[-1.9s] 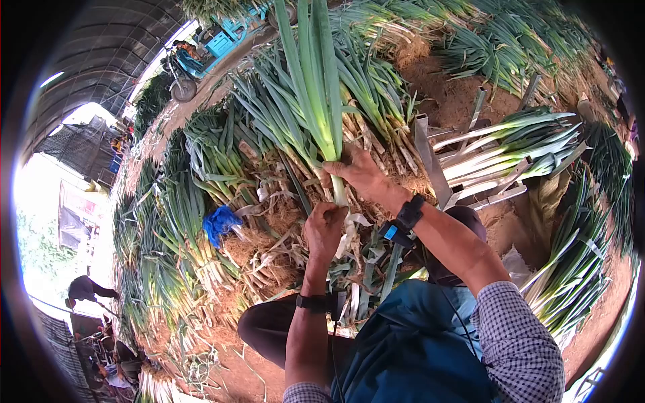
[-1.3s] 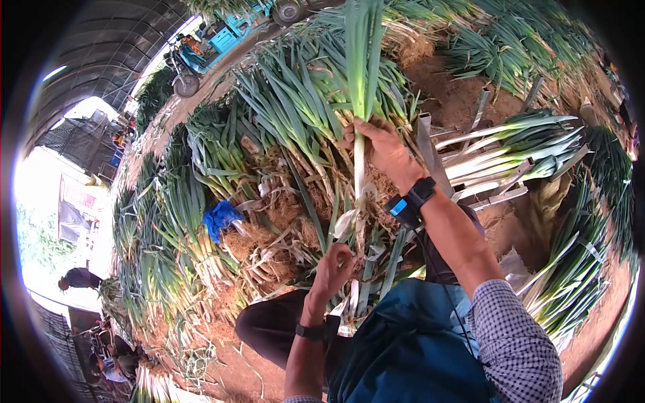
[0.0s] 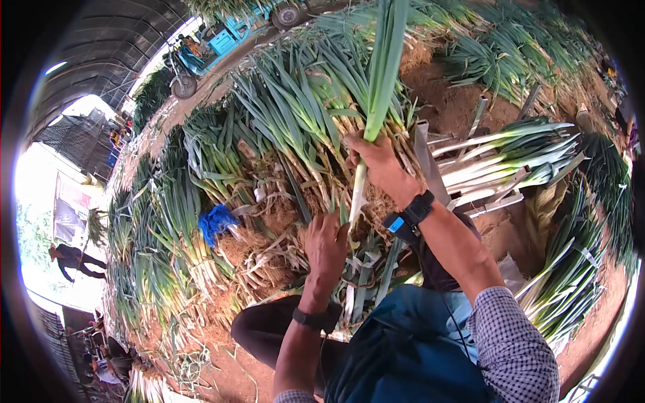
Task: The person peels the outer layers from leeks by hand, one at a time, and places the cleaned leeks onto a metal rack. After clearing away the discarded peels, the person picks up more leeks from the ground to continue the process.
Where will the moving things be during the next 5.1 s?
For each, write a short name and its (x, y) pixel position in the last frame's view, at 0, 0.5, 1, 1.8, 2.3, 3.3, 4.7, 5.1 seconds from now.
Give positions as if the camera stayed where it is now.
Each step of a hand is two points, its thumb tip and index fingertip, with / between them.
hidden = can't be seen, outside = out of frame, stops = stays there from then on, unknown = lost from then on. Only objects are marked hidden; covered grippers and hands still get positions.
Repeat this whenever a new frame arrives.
leek with long white stem: (369, 139) (361, 141) (363, 148) (375, 143) (380, 152) (368, 165) (348, 58) (361, 100)
left hand: (344, 225)/(336, 214) (357, 207)/(349, 205) (351, 214)/(346, 213) (348, 268)/(342, 268) (351, 235)/(345, 228) (330, 215)/(340, 216) (335, 202)/(366, 216) (340, 240)/(352, 227)
right hand: (348, 138)/(351, 141) (348, 149)/(349, 146) (349, 142)/(349, 145) (366, 133)/(366, 134) (371, 132)/(358, 128) (348, 152)/(354, 153) (363, 206)/(362, 195) (364, 141)/(355, 132)

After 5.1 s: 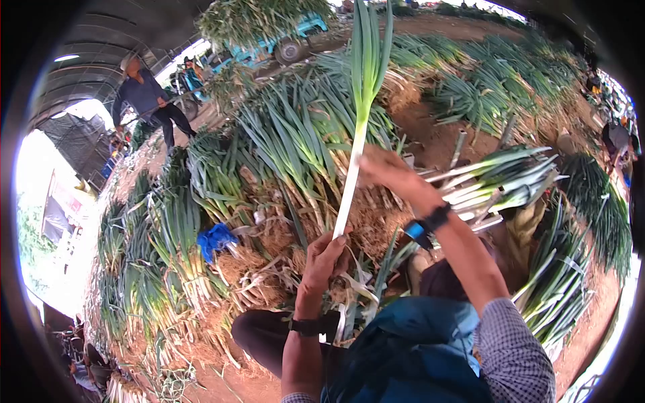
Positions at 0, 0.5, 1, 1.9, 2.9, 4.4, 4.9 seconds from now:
leek with long white stem: (361, 131) (358, 157) (381, 104) (561, 152) hidden hidden hidden
heap of leek peels and leaves: (361, 282) (361, 282) (361, 282) (361, 282) (361, 282) (347, 301) (364, 296)
left hand: (342, 239)/(351, 232) (329, 264)/(343, 275) (330, 316)/(329, 321) (367, 264)/(363, 253) (289, 264)/(288, 266) (330, 336)/(323, 326) (361, 311)/(353, 307)
right hand: (364, 159)/(355, 155) (358, 135)/(357, 146) (375, 86)/(374, 95) (564, 141)/(559, 138) (364, 264)/(380, 265) (370, 291)/(376, 291) (373, 311)/(374, 308)

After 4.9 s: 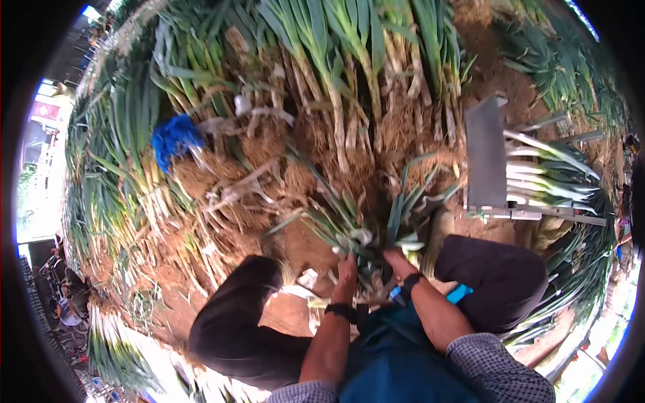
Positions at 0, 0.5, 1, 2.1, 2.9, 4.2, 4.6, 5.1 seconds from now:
heap of leek peels and leaves: (369, 242) outside hidden hidden hidden hidden hidden hidden
handful of pale leek scraps: hidden hidden hidden (307, 219) (276, 212) (325, 262) (382, 210) (347, 270)

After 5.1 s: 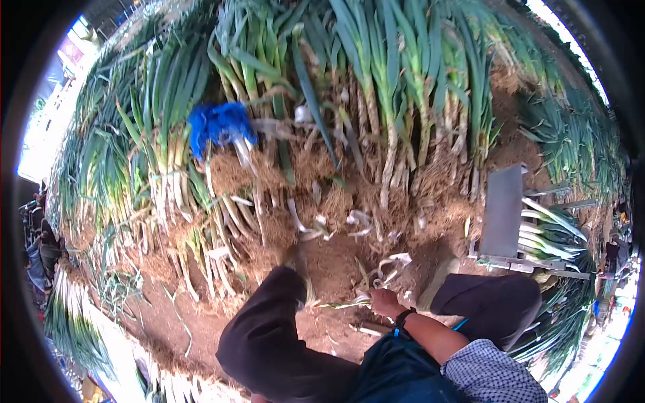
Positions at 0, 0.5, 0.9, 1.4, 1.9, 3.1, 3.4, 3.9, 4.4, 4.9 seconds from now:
handful of pale leek scraps: (361, 299) (320, 137) (318, 110) (347, 129) (334, 149) hidden hidden hidden hidden hidden
bunch of leek leaves and skins: hidden hidden hidden hidden hidden (369, 270) (421, 246) hidden hidden hidden
loose green leek leaf: hidden hidden hidden hidden hidden hidden hidden hidden (261, 38) (275, 56)
left hand: (266, 321)/(263, 318) (331, 234)/(319, 181) (329, 244)/(318, 210) (358, 264)/(363, 236) (351, 269)/(351, 230) (338, 264)/(328, 254) (391, 273)/(383, 262) (346, 206)/(347, 178) (310, 183)/(306, 165) (322, 199)/(311, 172)
right hand: (372, 301)/(372, 296) (340, 153)/(341, 147) (321, 126)/(324, 114) (339, 131)/(359, 118) (331, 151)/(330, 147) (395, 316)/(385, 309) (403, 245)/(394, 220) (310, 60)/(319, 45) (286, 60)/(289, 62) (288, 93)/(296, 96)

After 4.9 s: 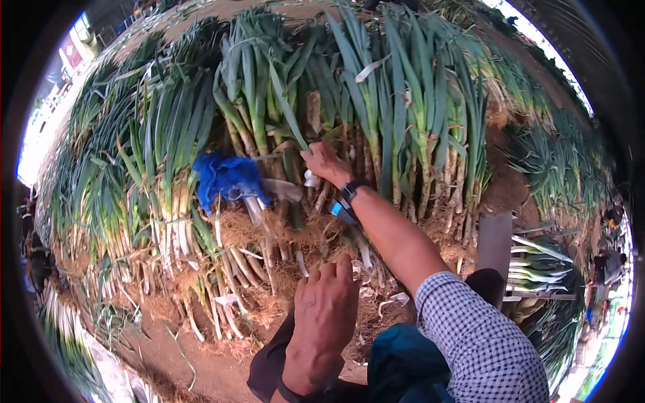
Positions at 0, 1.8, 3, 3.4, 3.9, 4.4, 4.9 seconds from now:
leek with broad green leaves: hidden (384, 162) (384, 162) (384, 162) (384, 162) (391, 180) (405, 229)
dry tan leek skin: (313, 109) (313, 109) (314, 107) (348, 237) hidden hidden hidden
left hand: (357, 285)/(345, 260) (392, 291)/(385, 273) (350, 286)/(345, 257) (368, 277)/(358, 251) (388, 302)/(376, 275) (363, 289)/(353, 267) (402, 291)/(393, 272)
right hand: (301, 153)/(308, 155) (534, 38)/(522, 35) (313, 135)/(313, 120) (368, 265)/(360, 263) (490, 160)/(483, 151) (387, 206)/(393, 207) (412, 279)/(408, 270)

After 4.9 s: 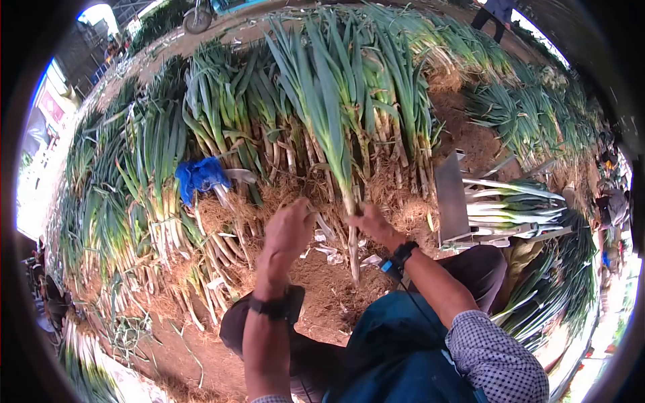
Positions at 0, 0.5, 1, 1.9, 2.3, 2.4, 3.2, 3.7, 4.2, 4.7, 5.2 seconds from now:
leek with broad green leaves: (346, 186) (341, 216) (354, 203) (368, 185) (387, 170) (398, 170) (456, 136) (397, 167) (385, 189) (394, 178) (408, 167)
left hand: (316, 217)/(309, 204) (355, 237)/(358, 241) (376, 239)/(375, 248) (389, 252)/(379, 231) (425, 221)/(434, 229) (427, 222)/(438, 243) (340, 321)/(333, 316) (430, 188)/(419, 191) (405, 191)/(414, 196) (403, 200)/(400, 200) (401, 208)/(390, 199)
right hand: (344, 218)/(347, 215) (369, 221)/(366, 222) (354, 204)/(371, 200) (387, 166)/(378, 169) (430, 144)/(414, 144) (441, 140)/(426, 138) (491, 118)/(483, 116) (439, 157)/(430, 141) (425, 181)/(412, 166) (409, 169)/(404, 165) (448, 146)/(428, 147)

